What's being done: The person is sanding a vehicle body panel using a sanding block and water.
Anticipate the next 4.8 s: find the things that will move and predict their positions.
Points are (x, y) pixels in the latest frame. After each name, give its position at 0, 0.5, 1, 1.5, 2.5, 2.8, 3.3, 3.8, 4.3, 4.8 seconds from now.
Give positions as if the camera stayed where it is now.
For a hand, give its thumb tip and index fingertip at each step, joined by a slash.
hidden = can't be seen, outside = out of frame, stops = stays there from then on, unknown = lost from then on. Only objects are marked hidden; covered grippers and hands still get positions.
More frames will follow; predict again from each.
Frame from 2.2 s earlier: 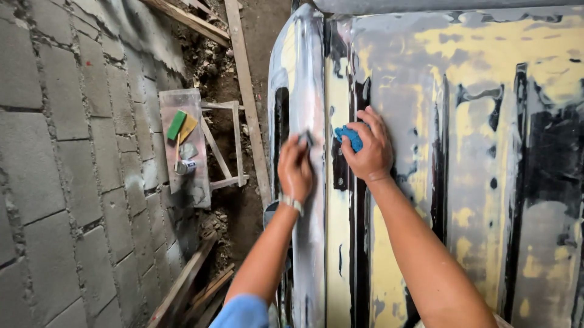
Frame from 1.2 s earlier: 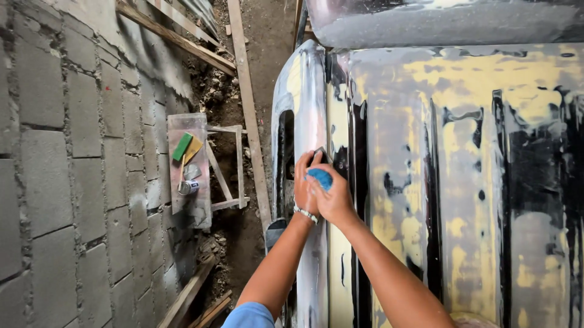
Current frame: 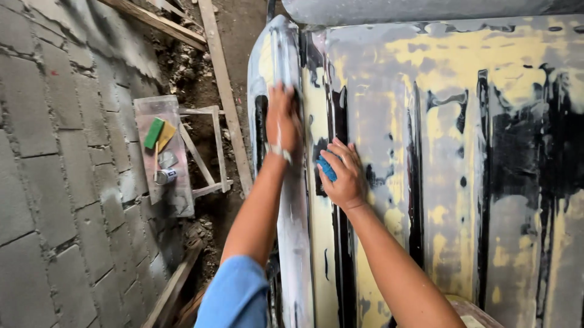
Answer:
small dark gray sanding block: (294, 96) (295, 73) (295, 93) (300, 86) (307, 76) (310, 75) (305, 57) (308, 77) stops
left hand: (291, 103)/(291, 85) (291, 102)/(297, 80) (293, 107)/(300, 92) (295, 99)/(303, 83) (300, 92)/(309, 75) (299, 89)/(310, 70) (303, 76)/(309, 57) (302, 90)/(310, 71) (301, 81)/(304, 64) (300, 89)/(308, 73)

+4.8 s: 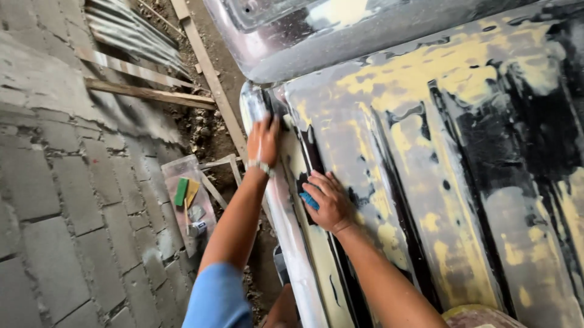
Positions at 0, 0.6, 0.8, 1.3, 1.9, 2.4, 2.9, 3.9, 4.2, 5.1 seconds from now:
small dark gray sanding block: (276, 122) (289, 160) (280, 124) (285, 143) (288, 168) (292, 181) (300, 213) (301, 223) (295, 215) (298, 216)
left hand: (274, 135)/(278, 121) (291, 174)/(292, 158) (280, 136)/(280, 120) (282, 155)/(282, 137) (290, 181)/(292, 166) (293, 195)/(292, 177) (301, 219)/(302, 204) (303, 229)/(303, 215) (299, 219)/(298, 208) (299, 227)/(303, 216)
right hand: (306, 197)/(304, 184) (307, 196)/(305, 183) (308, 199)/(308, 188) (307, 197)/(306, 184) (311, 191)/(314, 177) stops

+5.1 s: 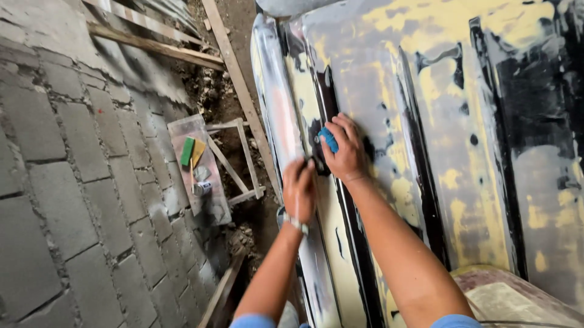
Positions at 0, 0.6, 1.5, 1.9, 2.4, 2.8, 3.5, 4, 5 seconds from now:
small dark gray sanding block: (308, 164) (299, 151) (297, 150) (294, 129) (306, 148) (301, 152) (302, 145) (304, 141) (315, 183)
blue cloth: (328, 139) (328, 140) (328, 140) (325, 140) (327, 138) (325, 140) (344, 217) stops
left hand: (309, 177)/(313, 164) (300, 166)/(301, 151) (293, 161)/(295, 145) (294, 138)/(295, 125) (304, 159)/(304, 143) (305, 164)/(305, 152) (306, 158)/(307, 147) (308, 150)/(310, 140) (312, 196)/(314, 177)
right hand: (324, 137)/(327, 123) (324, 137)/(328, 124) (324, 138)/(327, 124) (322, 138)/(325, 124) (323, 137)/(326, 122) (322, 138)/(325, 123) (339, 217)/(350, 201) stops

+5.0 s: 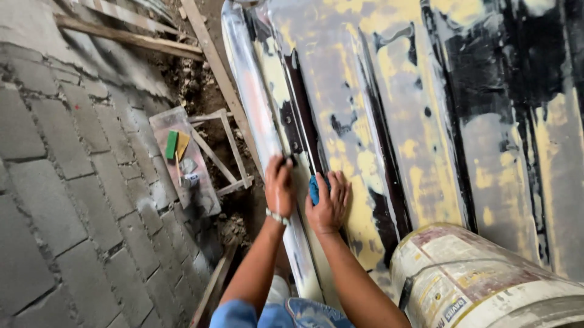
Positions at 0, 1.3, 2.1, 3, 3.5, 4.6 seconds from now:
small dark gray sanding block: (287, 161) (290, 186) (288, 181) (372, 242) outside (277, 167)
left hand: (286, 174)/(286, 156) (290, 192)/(288, 182) (290, 192)/(289, 180) (373, 250)/(367, 234) outside (284, 170)/(274, 156)
right hand: (311, 191)/(319, 174) (306, 192)/(315, 175) (311, 195)/(318, 177) (481, 283)/(499, 271) (476, 277)/(480, 263) (318, 191)/(317, 183)

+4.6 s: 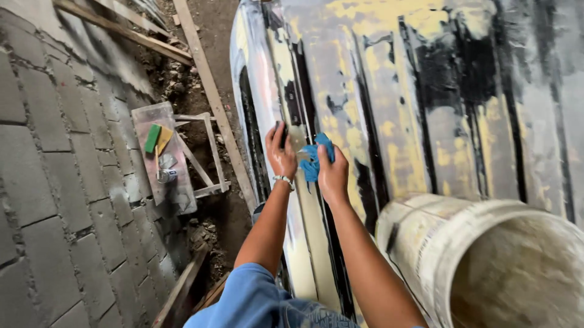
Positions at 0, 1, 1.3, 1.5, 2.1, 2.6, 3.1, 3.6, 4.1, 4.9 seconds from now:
small dark gray sanding block: (282, 133) (272, 133) (275, 127) (273, 88) (278, 118) (268, 100) (257, 94) (271, 127) (267, 108) (264, 98)
blue cloth: (316, 156) (298, 119) (299, 114) (299, 115) (300, 118) (299, 115) (295, 117) (298, 114) stops
left hand: (287, 137)/(281, 123) (277, 138)/(267, 131) (279, 135)/(276, 129) (276, 108)/(274, 95) (282, 127)/(281, 116) (269, 107)/(268, 99) (260, 107)/(258, 103) (272, 135)/(271, 130) (267, 113)/(266, 109) (264, 108)/(262, 102)
right hand: (320, 146)/(318, 144) (304, 126)/(300, 118) stops

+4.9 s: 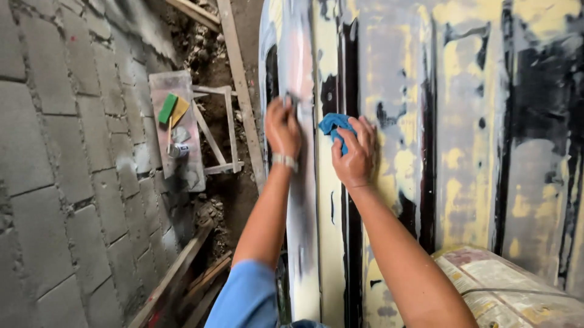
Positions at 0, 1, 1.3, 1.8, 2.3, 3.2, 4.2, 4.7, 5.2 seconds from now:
small dark gray sanding block: (290, 99) (303, 159) (295, 154) (291, 158) (290, 121) (297, 139) (306, 117) (317, 167) (313, 175)
left hand: (289, 111)/(287, 104) (304, 169)/(304, 154) (300, 164)/(300, 151) (292, 171)/(292, 157) (293, 138)/(292, 125) (299, 152)/(297, 139) (309, 140)/(310, 122) (312, 175)/(318, 157) (311, 188)/(320, 168)

